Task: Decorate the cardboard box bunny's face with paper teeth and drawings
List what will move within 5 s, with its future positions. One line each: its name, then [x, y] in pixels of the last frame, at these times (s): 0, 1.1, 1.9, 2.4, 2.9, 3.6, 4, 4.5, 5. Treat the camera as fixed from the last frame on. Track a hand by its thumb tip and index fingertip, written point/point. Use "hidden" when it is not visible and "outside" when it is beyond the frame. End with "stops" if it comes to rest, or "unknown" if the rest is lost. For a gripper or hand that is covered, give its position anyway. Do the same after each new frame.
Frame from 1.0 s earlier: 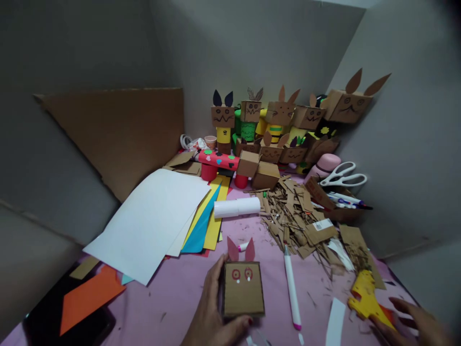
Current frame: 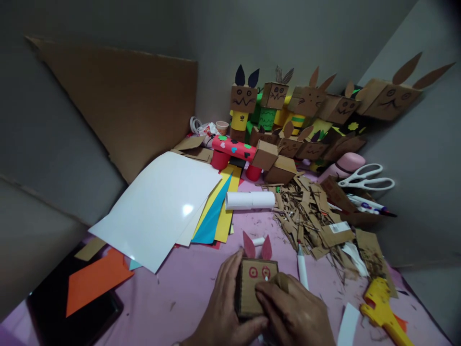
right hand: [266, 293]/[255, 287] [268, 282]/[261, 282] [271, 277]/[267, 272] [275, 274]/[272, 269] [277, 290]/[265, 278] [274, 286]/[266, 280] [275, 285]/[265, 280] [274, 276]/[267, 272] [273, 280]/[264, 276]

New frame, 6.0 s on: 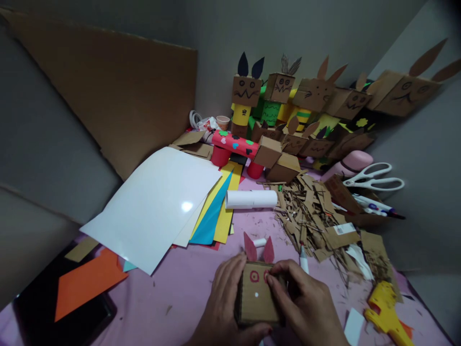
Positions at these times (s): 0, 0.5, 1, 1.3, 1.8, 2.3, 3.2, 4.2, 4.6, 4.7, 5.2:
cardboard box bunny head with pink ears: [260, 293] [260, 293] [261, 292] [261, 292] [262, 291] [259, 293] [281, 294] [281, 293] [264, 300] stops
left hand: [268, 334]/[245, 260] [268, 335]/[244, 261] [267, 332]/[244, 260] [266, 327]/[244, 259] [240, 300]/[253, 281] [247, 302]/[232, 262] [228, 276]/[242, 276] [248, 303]/[250, 318] [237, 277]/[235, 285] [241, 275]/[236, 280] [259, 279]/[262, 270]
right hand: [272, 278]/[270, 279] [276, 268]/[272, 268] [289, 270]/[287, 264] [337, 304]/[339, 311] [267, 321]/[291, 257] [258, 315]/[285, 261] [279, 313]/[308, 263] [287, 318]/[304, 263] [266, 333]/[288, 266] [262, 333]/[283, 265] [259, 334]/[284, 268]

